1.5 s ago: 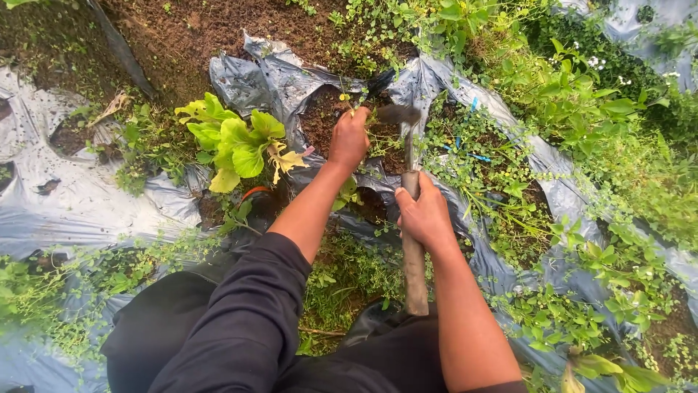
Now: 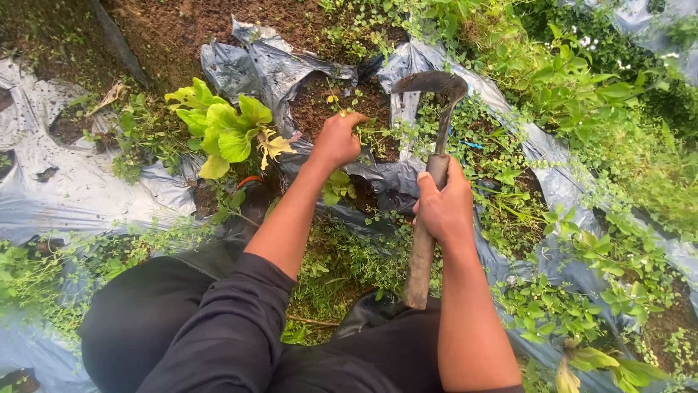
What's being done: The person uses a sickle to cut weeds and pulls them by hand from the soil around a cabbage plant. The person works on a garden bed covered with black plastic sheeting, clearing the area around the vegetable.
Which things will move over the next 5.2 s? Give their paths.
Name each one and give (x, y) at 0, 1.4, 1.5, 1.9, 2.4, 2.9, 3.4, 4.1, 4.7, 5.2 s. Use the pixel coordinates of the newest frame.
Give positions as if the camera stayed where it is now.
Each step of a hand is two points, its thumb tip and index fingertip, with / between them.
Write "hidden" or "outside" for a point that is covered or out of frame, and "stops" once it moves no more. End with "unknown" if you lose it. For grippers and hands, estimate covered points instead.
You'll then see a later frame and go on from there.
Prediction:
sickle with wooden handle: (438, 166) (472, 161) (477, 159) (497, 154) (472, 154) (460, 154) stops
bunch of thin weeds with yellow leaves: (354, 118) (393, 79) (415, 51) hidden hidden hidden hidden hidden hidden hidden
small pale green leafy sprig: (334, 191) (334, 191) (334, 191) (334, 191) (334, 191) (334, 191) (334, 191) (327, 183) (370, 217) hidden
left hand: (347, 140)/(368, 121) (387, 97)/(402, 90) (410, 61)/(418, 56) (394, 125)/(403, 95) (326, 202)/(330, 202) (346, 191)/(342, 169) (337, 193)/(324, 196) (325, 191)/(323, 189) (362, 233)/(364, 237) (358, 217)/(352, 222)
right hand: (423, 175)/(425, 165) (455, 168)/(458, 173) (459, 166)/(461, 165) (477, 164)/(478, 155) (453, 163)/(455, 157) (441, 165)/(446, 151) stops

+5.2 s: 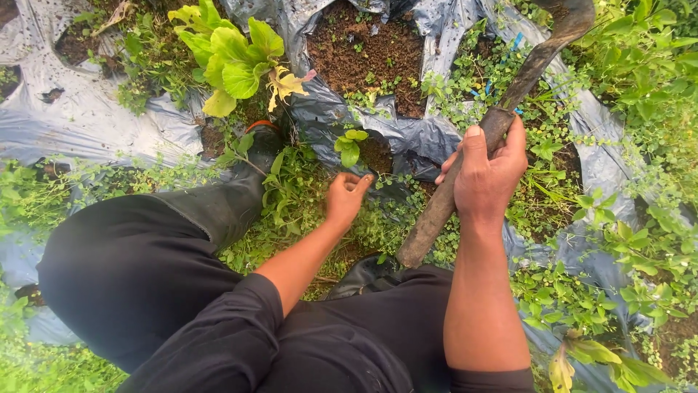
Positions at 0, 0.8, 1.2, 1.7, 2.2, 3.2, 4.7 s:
sickle with wooden handle: (498, 118) (490, 120) (487, 121) (478, 118) (465, 121) (404, 141) (383, 140)
left hand: (370, 178)/(362, 183) (339, 169)/(335, 169) (351, 161)/(344, 155) (334, 171)/(336, 170) (317, 180)/(320, 175) (347, 153)/(346, 150) (280, 92)/(264, 81)
right hand: (474, 129)/(485, 111) (465, 134)/(479, 112) (463, 133)/(476, 111) (454, 132)/(465, 112) (443, 134)/(450, 116) (385, 153)/(396, 132) (369, 152)/(371, 147)

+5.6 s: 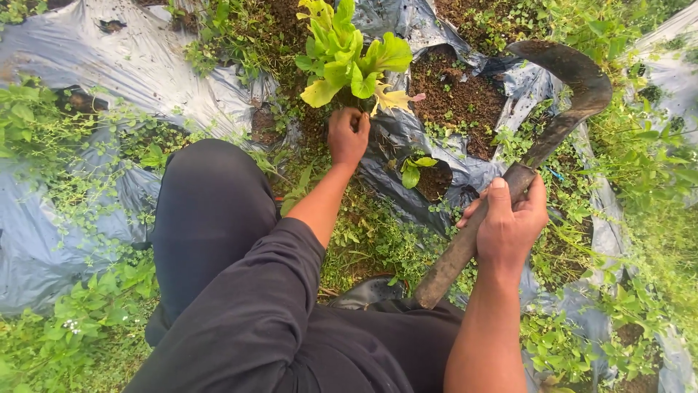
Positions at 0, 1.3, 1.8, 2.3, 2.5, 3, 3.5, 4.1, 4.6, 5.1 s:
sickle with wooden handle: (519, 176) (517, 178) (513, 177) (483, 192) (432, 217) (383, 165) (372, 151) stops
weed with pointed green leaves: (309, 66) (308, 69) (301, 79) (305, 90) (309, 99) (322, 107) (320, 104) (314, 101) (313, 96) (314, 95)
left hand: (366, 117)/(363, 119) (354, 87)/(350, 88) (341, 82)/(348, 83) (344, 92)/(341, 88) (345, 94)/(345, 88) (353, 102)/(352, 94) (350, 102)/(351, 97) (351, 100)/(354, 100) (346, 93)/(350, 94) (347, 94)/(352, 93)
right hand: (500, 179)/(501, 177) (495, 180)/(497, 187) (494, 184)/(497, 178) (460, 202)/(479, 179) (413, 236)/(438, 204) (391, 182)/(395, 158) (379, 166)/(381, 140) (379, 166)/(389, 141) (378, 166)/(388, 143) (375, 166)/(385, 145)

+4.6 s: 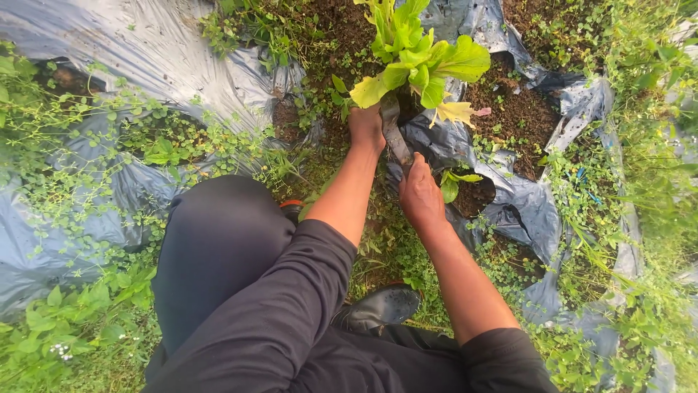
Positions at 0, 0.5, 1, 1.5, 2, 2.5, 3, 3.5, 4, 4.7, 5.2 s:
sickle with wooden handle: (406, 162) (403, 160) (402, 161) (402, 162) (403, 170) (418, 201) (452, 233) (458, 228) stops
weed with pointed green leaves: (340, 93) (339, 91) (339, 89) (337, 90) (322, 103) (310, 101) (366, 34) (358, 43) (312, 39) stops
left hand: (377, 93)/(379, 94) (376, 93)/(381, 92) (374, 91)/(376, 87) (371, 98)/(376, 94) (352, 100)/(358, 102) (334, 96)/(345, 104) (373, 73)/(350, 35) (346, 69)/(347, 61) (360, 100)/(362, 63) (375, 62)/(372, 30) (375, 87)/(367, 73)
right hand: (405, 176)/(418, 152) (402, 176)/(414, 154) (400, 180)/(411, 160) (399, 179)/(413, 160) (402, 185)/(412, 168) (414, 227)/(428, 211) (427, 233)/(444, 226) (436, 225)/(447, 219) stops

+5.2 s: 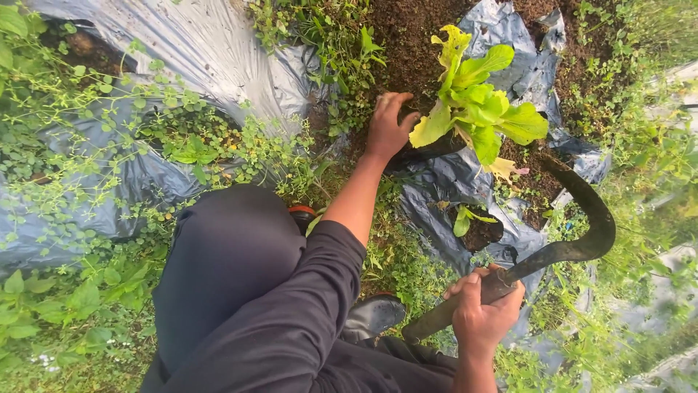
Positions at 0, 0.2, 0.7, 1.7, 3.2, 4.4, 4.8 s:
sickle with wooden handle: (497, 284) (518, 294) (664, 384) (656, 388) (662, 371) (664, 366) (661, 362)
left hand: (417, 113)/(410, 97) (393, 98)/(396, 100) (330, 125)/(330, 103) (475, 179)/(487, 180) (543, 176)/(537, 190) (455, 188)/(464, 192) (452, 191)/(461, 194)
right hand: (476, 274)/(489, 271) (494, 283)/(508, 281) (634, 359)/(654, 364) (637, 373)/(647, 371) (647, 359)/(653, 355) (647, 353)/(651, 350) (644, 349)/(649, 345)

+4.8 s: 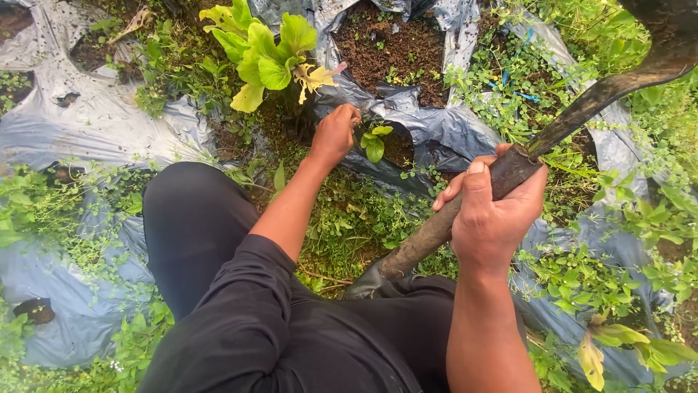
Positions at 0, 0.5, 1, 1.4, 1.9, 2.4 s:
sickle with wooden handle: (517, 164) (516, 163) (578, 169) (600, 173) (585, 163) (569, 161)
left hand: (344, 125)/(354, 122) (354, 108)/(360, 105) (454, 82)/(492, 21) (408, 169)/(431, 161) (387, 216)/(386, 222) (420, 156)/(410, 167)
right hand: (479, 161)/(499, 153) (480, 161)/(498, 152) (536, 162)/(559, 158) (554, 164)/(577, 159) (545, 156)/(562, 151) (531, 155)/(549, 148)

